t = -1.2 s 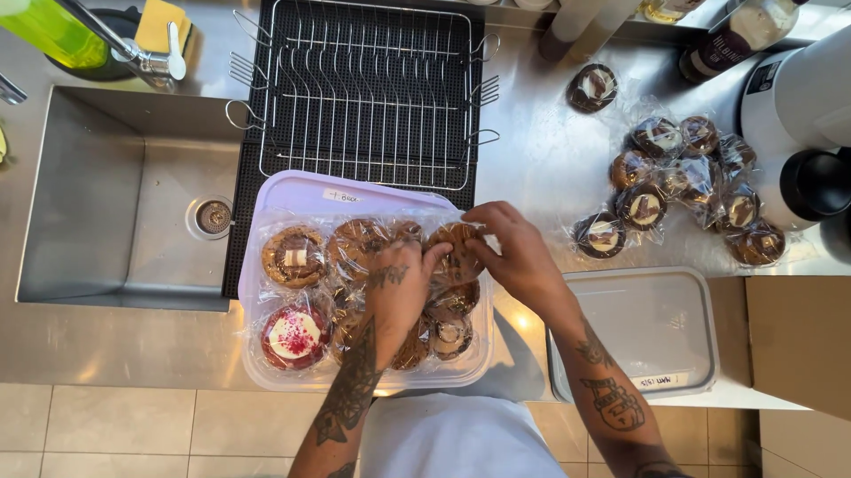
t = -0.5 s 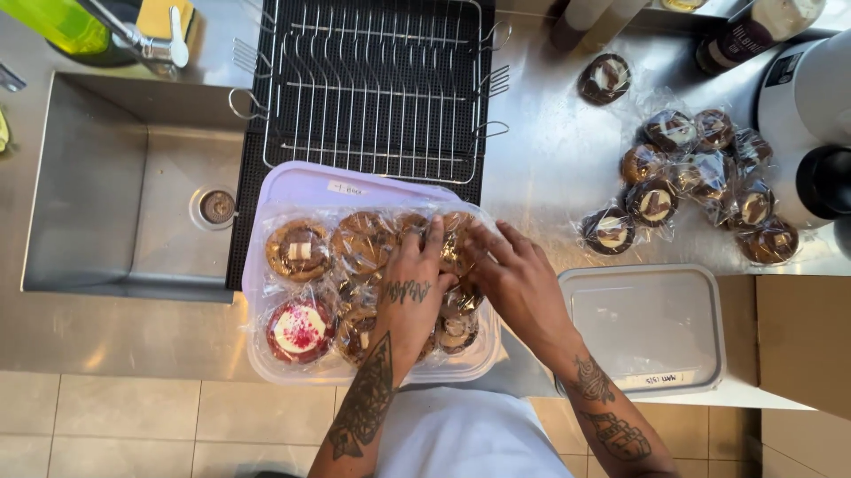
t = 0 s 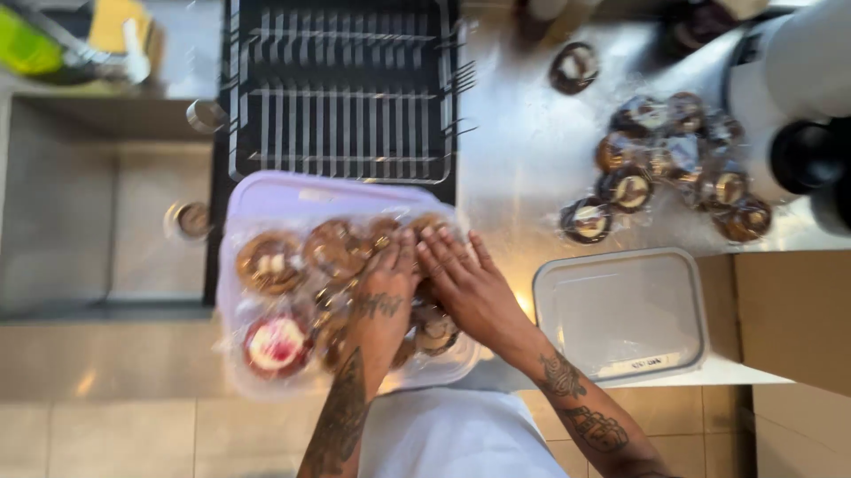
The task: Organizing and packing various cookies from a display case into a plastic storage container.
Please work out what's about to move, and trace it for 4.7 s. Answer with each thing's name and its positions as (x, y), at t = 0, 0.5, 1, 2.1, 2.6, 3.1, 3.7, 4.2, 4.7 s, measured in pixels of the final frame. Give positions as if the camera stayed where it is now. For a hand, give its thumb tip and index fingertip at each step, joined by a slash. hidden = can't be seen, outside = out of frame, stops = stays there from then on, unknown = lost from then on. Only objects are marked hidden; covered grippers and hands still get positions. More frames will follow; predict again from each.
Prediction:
wrapped chocolate chip cookie: (429, 239) (428, 215) stops
wrapped golden brown cookie: (617, 151) (573, 161) (563, 153) (440, 299) (452, 291) (463, 291) (467, 275) stops
wrapped brown cookie with topping: (683, 112) (683, 112) (683, 112) (683, 112) (683, 112) (683, 112) (668, 81) (688, 89) hidden
left hand: (414, 276)/(403, 231) (372, 356)/(347, 317) (329, 365)/(294, 339) (439, 313)/(424, 282) (467, 310)/(438, 288) (464, 324)/(442, 276) (410, 340)/(400, 311) (438, 374)/(389, 349) (437, 358)/(388, 340)
right hand: (435, 287)/(425, 242) (560, 154)/(606, 139) (548, 178)/(583, 137) (469, 269)/(451, 258) (482, 281)/(471, 243) (507, 261)/(499, 224) (651, 112)/(670, 102) (667, 89)/(705, 54) unknown

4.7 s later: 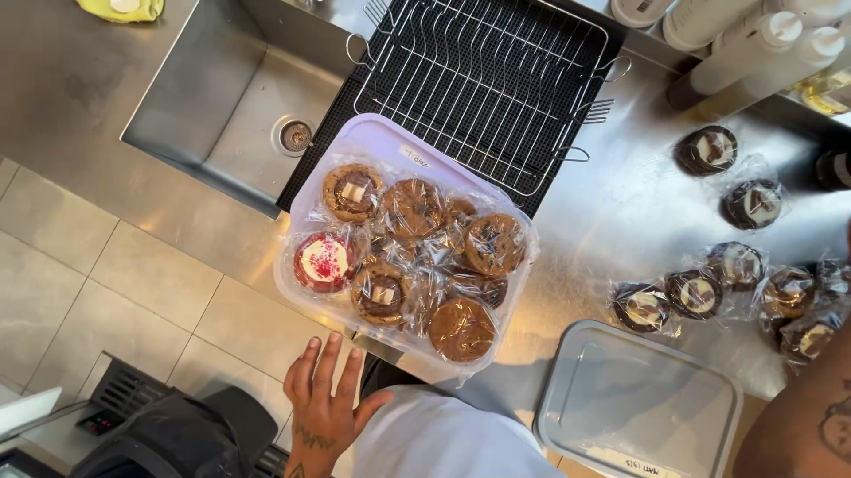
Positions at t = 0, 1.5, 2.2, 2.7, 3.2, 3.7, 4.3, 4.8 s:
clear plastic storage container: (403, 263) (403, 263) (403, 263) (403, 263) (389, 325) (379, 372) (364, 402) outside
grey plastic lid with label: (638, 405) (638, 405) (620, 387) (611, 416) (407, 351) (376, 375) (362, 415) outside
wrapped brown cookie with topping: hidden (479, 280) (413, 282) (424, 232) hidden hidden hidden hidden
left hand: (390, 392)/(353, 351) (407, 337)/(396, 299) (415, 317)/(412, 295) (330, 323)/(306, 298) (240, 397)/(251, 356) (239, 355)/(241, 307) (228, 345)/(244, 324) (329, 458)/(337, 432)

